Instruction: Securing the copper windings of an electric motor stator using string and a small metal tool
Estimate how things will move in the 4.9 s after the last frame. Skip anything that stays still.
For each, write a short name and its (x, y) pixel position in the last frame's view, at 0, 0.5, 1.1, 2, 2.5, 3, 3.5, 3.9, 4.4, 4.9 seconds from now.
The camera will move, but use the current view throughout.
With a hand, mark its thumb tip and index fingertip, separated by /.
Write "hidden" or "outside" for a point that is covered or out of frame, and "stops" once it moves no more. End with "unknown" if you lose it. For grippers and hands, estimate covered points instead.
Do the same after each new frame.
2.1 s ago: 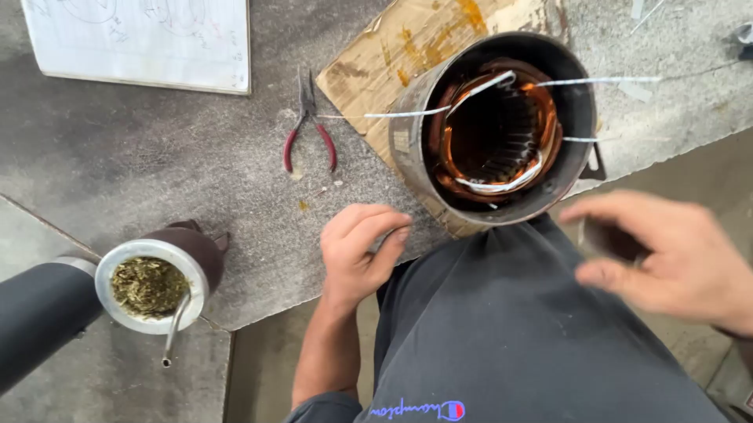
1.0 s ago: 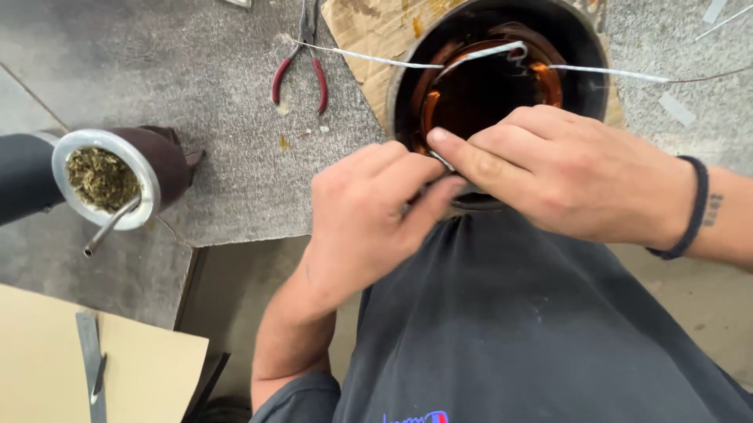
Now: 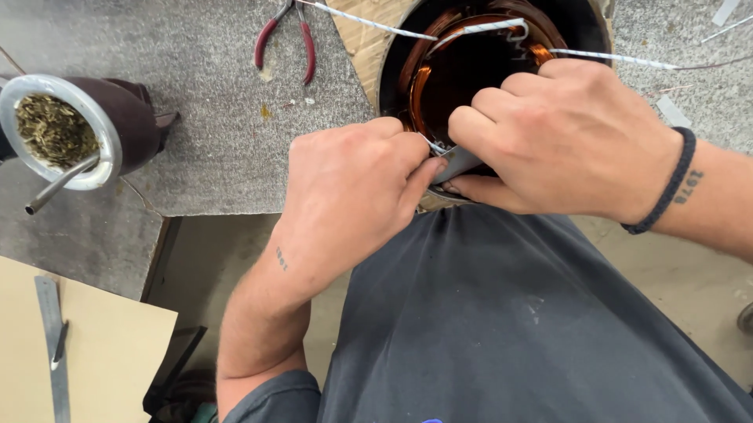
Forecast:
motor stator with copper windings in steel housing: (488, 82) (487, 85) (478, 81) (484, 74) (483, 78) (485, 74) (485, 76) (488, 81) (508, 83) (532, 72)
flat gray metal blade: (459, 163) (462, 169) (511, 156) (474, 154) (441, 159) (437, 158) (436, 159) (443, 160) (524, 195) (513, 180)
left hand: (436, 159)/(400, 181) (435, 163)/(398, 186) (425, 163)/(421, 167) (437, 162)/(422, 194) (463, 160)/(446, 192) (456, 172)/(456, 172) (451, 170)/(452, 177) (458, 175)/(459, 172) (406, 161)/(407, 156) (495, 153)/(455, 165)
right hand: (446, 174)/(504, 141) (456, 181)/(508, 141) (480, 176)/(530, 133) (436, 172)/(502, 137) (444, 174)/(489, 137) (437, 174)/(473, 132) (428, 182)/(473, 134) (442, 170)/(489, 138) (518, 222)/(532, 162) (516, 195)/(519, 147)

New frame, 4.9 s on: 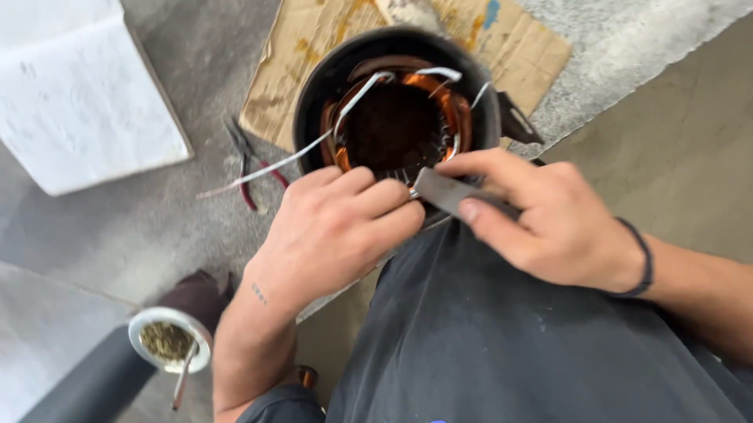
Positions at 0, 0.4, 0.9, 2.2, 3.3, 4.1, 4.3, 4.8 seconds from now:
motor stator with copper windings in steel housing: (398, 127) (393, 121) (392, 127) (410, 126) (467, 88) (449, 99) (444, 102) (451, 93)
flat gray metal blade: (456, 195) (440, 212) (431, 212) (538, 251) (605, 23) (574, 123) (584, 120) (564, 105)
left hand: (416, 197)/(394, 226) (399, 198)/(384, 226) (391, 210)/(394, 211) (413, 180)/(420, 217) (568, 150)/(533, 176) (499, 201)/(503, 191) (502, 211)/(500, 193) (502, 136)/(509, 154)
right hand: (467, 205)/(444, 167) (449, 217)/(424, 188) (446, 217)/(419, 194) (530, 220)/(533, 220) (614, 41)/outside (546, 140)/(639, 108) (552, 145)/(647, 108) (597, 101)/(607, 93)

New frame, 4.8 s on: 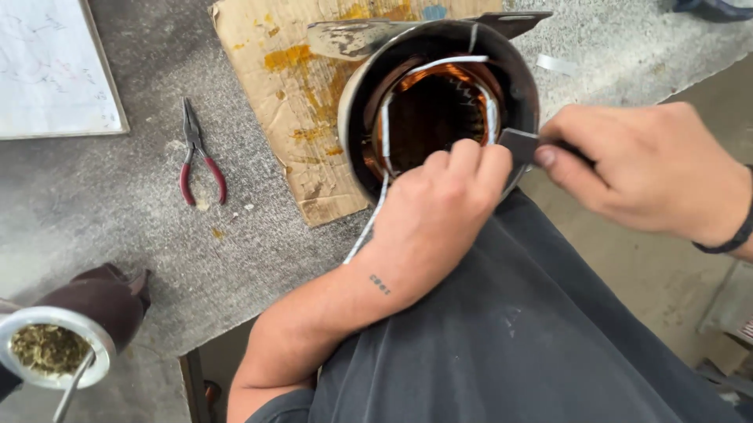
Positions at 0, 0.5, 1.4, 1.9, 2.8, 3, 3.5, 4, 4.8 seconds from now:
motor stator with copper windings in steel housing: (438, 115) (457, 113) (482, 103) (469, 114) (480, 102) (507, 89) (488, 89) (481, 90) (488, 94)
flat gray metal blade: (525, 147) (508, 157) (515, 167) (536, 152) (519, 171) (538, 187) (549, 179) (540, 185) (536, 186)
left hand: (477, 164)/(482, 182) (538, 148)/(491, 172) (567, 160)/(507, 181) (539, 164)/(503, 168) (559, 151)/(521, 164) (579, 159)/(535, 167) (549, 144)/(541, 155) (534, 142)/(521, 156) (542, 125)/(528, 145)
right hand: (553, 149)/(560, 144) (528, 153)/(575, 157) (533, 162)/(549, 173) (563, 154)/(572, 160) (546, 174)/(547, 181) (566, 188)/(563, 194) (560, 203)/(541, 138) (552, 211)/(538, 151) (544, 211)/(539, 149)

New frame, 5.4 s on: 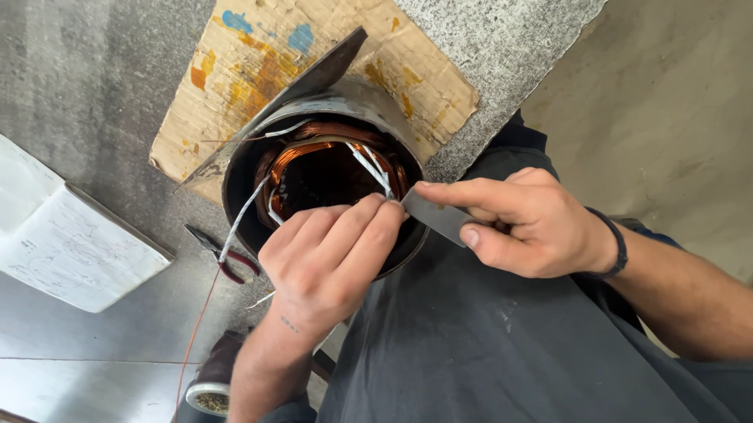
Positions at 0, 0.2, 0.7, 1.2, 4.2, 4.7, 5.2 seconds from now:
motor stator with copper windings in steel housing: (327, 182) (327, 180) (335, 184) (350, 159) (341, 202) (335, 200) (323, 200)
flat gray metal blade: (438, 216) (439, 232) (562, 140) (464, 199) (388, 102) (385, 97) (411, 80)
left hand: (388, 204)/(390, 211) (402, 228)/(396, 230) (403, 313)/(407, 288) (231, 264)/(216, 186) (305, 104)/(305, 124) (317, 90)/(297, 132) (320, 113)/(311, 103)
right hand: (465, 226)/(427, 184) (469, 240)/(427, 200) (561, 170)/(576, 115) (434, 225)/(437, 167) (406, 92)/(374, 65) (406, 84)/(371, 58) (439, 75)/(412, 47)

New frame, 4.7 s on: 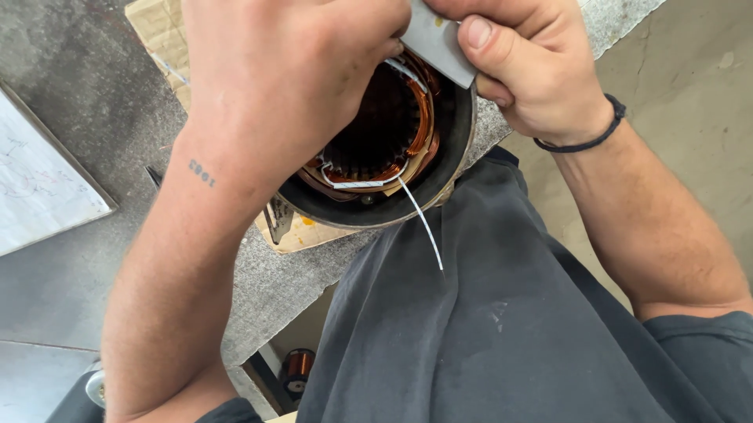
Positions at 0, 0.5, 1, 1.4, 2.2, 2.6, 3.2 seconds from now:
motor stator with copper windings in steel housing: (374, 127) (377, 110) (378, 123) (377, 120) (426, 80) (445, 99) (451, 106)
flat gray metal blade: (438, 42) (475, 25) (439, 44) (439, 40) (456, 22) (426, 27) (437, 27)
left hand: (372, 12)/(343, 47) (380, 28)/(383, 5) (375, 8)/(370, 45) (369, 12)/(368, 46) (418, 6)/outside outside outside
right hand: (469, 28)/outside (507, 23)/outside (458, 37)/(440, 6) (455, 20)/outside (493, 30)/outside (451, 38)/(431, 7) (457, 37)/(437, 0)

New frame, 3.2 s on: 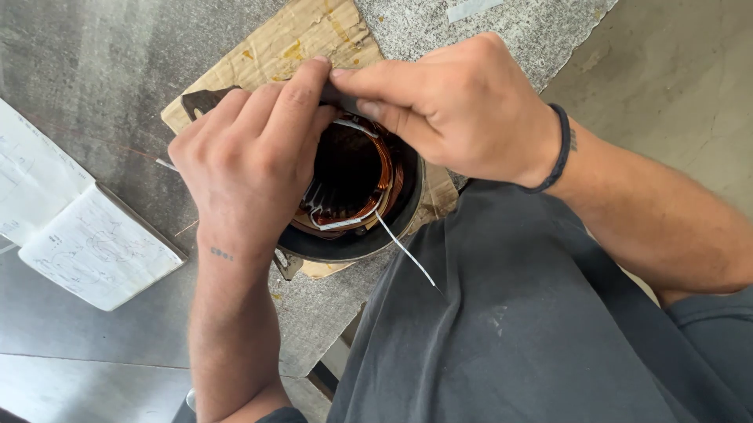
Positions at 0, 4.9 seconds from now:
flat gray metal blade: (341, 98) (276, 84)
right hand: (361, 101)/(336, 76) (270, 55)/(332, 82)

